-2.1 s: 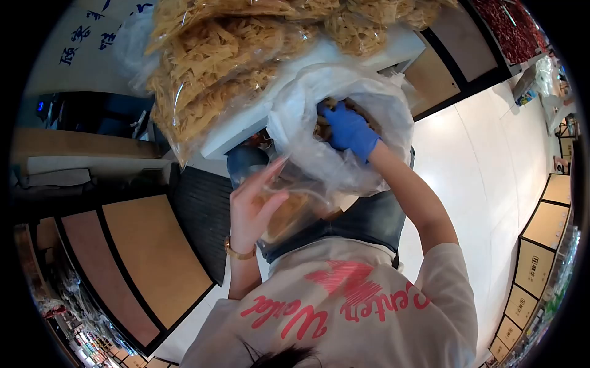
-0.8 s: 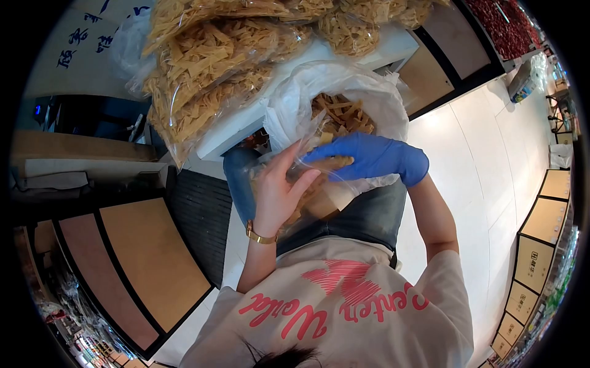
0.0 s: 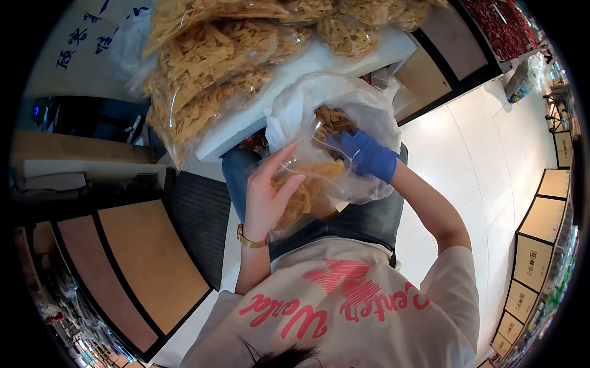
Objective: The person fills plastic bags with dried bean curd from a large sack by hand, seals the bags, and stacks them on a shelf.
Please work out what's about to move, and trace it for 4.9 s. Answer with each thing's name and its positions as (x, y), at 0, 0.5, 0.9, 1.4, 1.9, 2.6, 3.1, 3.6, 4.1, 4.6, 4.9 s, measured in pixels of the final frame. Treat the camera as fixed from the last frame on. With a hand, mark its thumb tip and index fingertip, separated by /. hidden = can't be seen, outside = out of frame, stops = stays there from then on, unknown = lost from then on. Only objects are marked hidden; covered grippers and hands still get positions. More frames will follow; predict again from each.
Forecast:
clear zip bag: (304, 186) (307, 187) (309, 185) (308, 181) (307, 179) (290, 191) (224, 208) (251, 207) (249, 197) (259, 186) (281, 186)
handful of dried bean curd strips: hidden hidden (353, 130) (363, 103) (329, 152) hidden hidden hidden hidden hidden hidden
left hand: (302, 174)/(293, 143) (306, 174)/(298, 142) (306, 173)/(297, 141) (310, 163)/(299, 136) (307, 160)/(297, 133) (258, 191)/(262, 154) (169, 244)/(178, 191) (190, 228)/(200, 180) (199, 221)/(204, 172) (220, 202)/(223, 165) (254, 191)/(253, 160)
right hand: (346, 155)/(329, 136) (348, 153)/(334, 132) (358, 144)/(347, 121) (362, 115)/(369, 81) (335, 147)/(316, 136) (328, 170)/(307, 166) (334, 153)/(327, 146) (331, 129)/(322, 115) (327, 100)/(325, 98) (305, 135)/(296, 111) (302, 151)/(296, 125)

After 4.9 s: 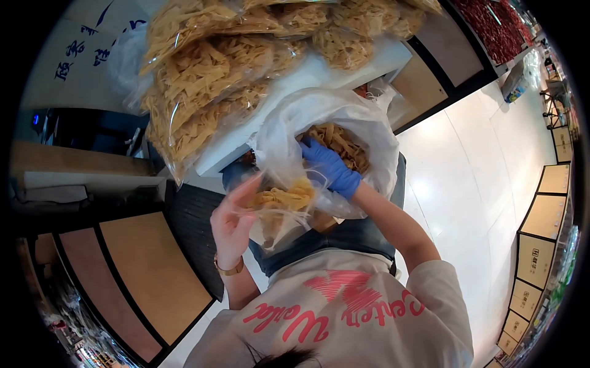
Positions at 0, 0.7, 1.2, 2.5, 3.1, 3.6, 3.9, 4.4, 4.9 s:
clear zip bag: (280, 206) (292, 207) (300, 197) (303, 196) (267, 202) (232, 211) (248, 215) (304, 198) (310, 194)
handful of dried bean curd strips: hidden (338, 139) (339, 137) (320, 173) hidden hidden hidden hidden hidden
handful of dried bean curd strips: hidden hidden hidden hidden hidden hidden hidden (352, 127) (380, 115)
left hand: (254, 212)/(252, 181) (284, 203)/(279, 174) (302, 181)/(293, 154) (305, 178)/(296, 152) (219, 219)/(228, 177) (168, 239)/(173, 190) (190, 241)/(197, 188) (299, 194)/(297, 163) (309, 183)/(304, 156)
right hand: (300, 166)/(293, 141) (341, 150)/(340, 119) (353, 152)/(338, 115) (329, 183)/(300, 161) (345, 138)/(342, 121) (321, 169)/(303, 131) (319, 160)/(314, 130) (343, 134)/(349, 106) (361, 125)/(381, 92)

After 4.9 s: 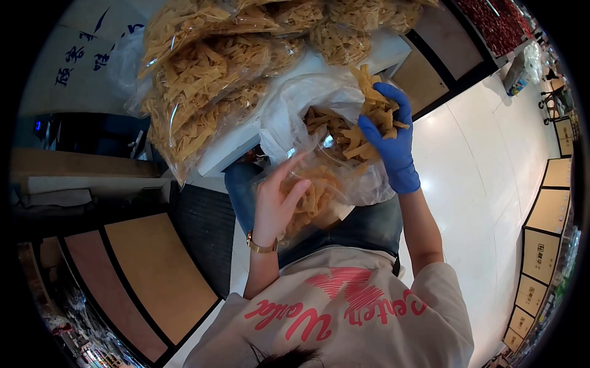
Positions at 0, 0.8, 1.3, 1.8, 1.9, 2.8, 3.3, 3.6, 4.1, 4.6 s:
clear zip bag: (309, 191) (310, 185) (309, 186) (310, 190) (309, 191) (290, 197) (301, 178) (297, 180) (285, 180) (251, 195)
handful of dried bean curd strips: (377, 109) (341, 134) (341, 147) (331, 162) (331, 164) hidden hidden hidden hidden hidden
left hand: (308, 179)/(302, 153) (309, 162)/(305, 143) (311, 159)/(306, 140) (318, 172)/(311, 149) (315, 172)/(309, 150) (273, 179)/(276, 153) (276, 141)/(283, 125) (265, 152)/(271, 134) (225, 187)/(240, 155) (192, 218)/(207, 180)
right hand: (359, 120)/(377, 86) (333, 151)/(340, 115) (342, 160)/(334, 141) (335, 181)/(305, 165) (336, 180)/(306, 163) (300, 192)/(277, 173) (308, 146)/(290, 145) (329, 139)/(302, 137) (332, 139)/(316, 127) (301, 141)/(294, 113)

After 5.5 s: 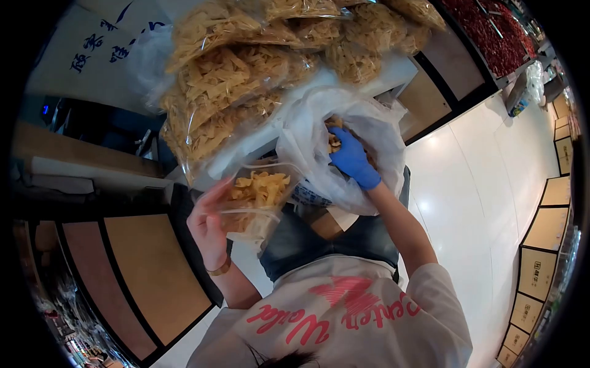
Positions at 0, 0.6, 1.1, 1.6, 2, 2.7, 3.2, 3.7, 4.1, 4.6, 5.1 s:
clear zip bag: (256, 200) (304, 193) (317, 187) (317, 189) (318, 190) (321, 200) (307, 196) (297, 187) (293, 186) (298, 185) (313, 184)
handful of dried bean curd strips: (335, 141) (358, 135) (367, 119) (349, 143) (337, 149) (313, 182) (302, 180) hidden hidden hidden hidden
handful of dried bean curd strips: hidden hidden hidden hidden hidden hidden hidden hidden hidden (356, 137) (371, 116)
left hand: (208, 211)/(219, 181) (296, 177)/(295, 158) (317, 162)/(315, 144) (336, 162)/(324, 145) (337, 163)/(323, 140) (324, 186)/(320, 158) (273, 192)/(282, 159) (247, 197)/(259, 161) (239, 200)/(251, 162) (249, 194)/(262, 161) (281, 187)/(288, 154)
right hand: (320, 147)/(324, 127) (356, 150)/(363, 125) (356, 131)/(364, 106) (344, 162)/(335, 142) (333, 170)/(321, 159) (320, 211)/(312, 190) (320, 207)/(289, 185) (357, 140)/(350, 130) (333, 159)/(325, 141) (353, 143)/(350, 131) (370, 127)/(368, 105)

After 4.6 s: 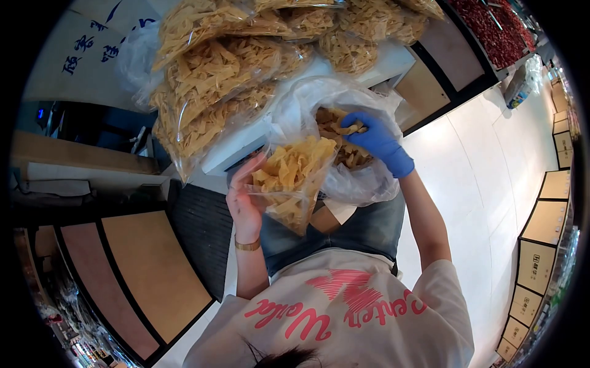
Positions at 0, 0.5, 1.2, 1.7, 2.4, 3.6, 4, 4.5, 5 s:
clear zip bag: (290, 181) (306, 180) (306, 205) (298, 197) (302, 188) (315, 184) (321, 181) (320, 185) (321, 190)
handful of dried bean curd strips: (350, 129) (365, 109) (327, 146) (304, 170) hidden hidden hidden hidden hidden
handful of dried bean curd strips: hidden hidden hidden hidden (326, 114) (362, 107) (366, 90) (345, 137) (324, 148)
left hand: (240, 193)/(252, 157) (272, 185)/(279, 150) (294, 183)/(296, 165) (269, 186)/(272, 162) (261, 192)/(269, 168) (288, 175)/(290, 155) (301, 165)/(297, 141) (308, 155)/(301, 134) (311, 159)/(304, 139)
right hand: (348, 136)/(345, 123) (365, 120)/(361, 96) (300, 209)/(288, 197) (317, 191)/(292, 178) (316, 123)/(315, 109) (349, 116)/(356, 96) (350, 102)/(354, 78) (339, 154)/(330, 129) (329, 171)/(320, 151)

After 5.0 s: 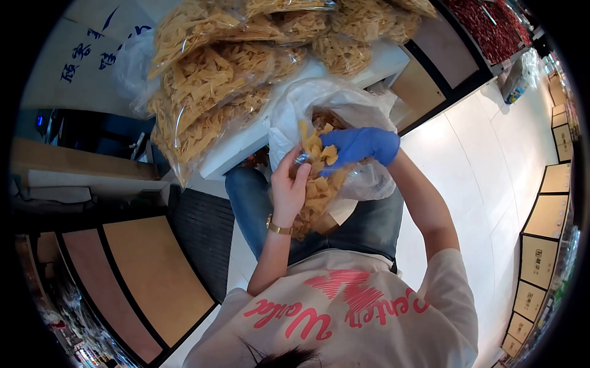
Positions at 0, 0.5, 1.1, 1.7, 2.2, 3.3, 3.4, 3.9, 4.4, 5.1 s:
clear zip bag: (316, 191) (309, 195) (309, 191) (302, 188) (298, 203) (273, 196) (264, 201) (252, 209) (250, 205) (244, 211)
handful of dried bean curd strips: (318, 150) (316, 157) (315, 162) hidden hidden hidden hidden hidden hidden hidden
left hand: (306, 162)/(298, 142) (289, 175)/(284, 151) (290, 172)/(288, 150) (272, 199)/(272, 164) (284, 194)/(287, 179) (280, 212)/(260, 183) (283, 224)/(245, 183) (251, 224)/(193, 165) (251, 215)/(204, 166) (237, 196)/(218, 181)
right hand: (323, 173)/(315, 153) (325, 184)/(305, 164) (336, 163)/(323, 145) (326, 156)/(339, 142) (295, 201)/(294, 195) (292, 183)/(281, 158) (281, 181)/(269, 154) (247, 198)/(230, 173) (261, 178)/(249, 166) (272, 206)/(255, 161)

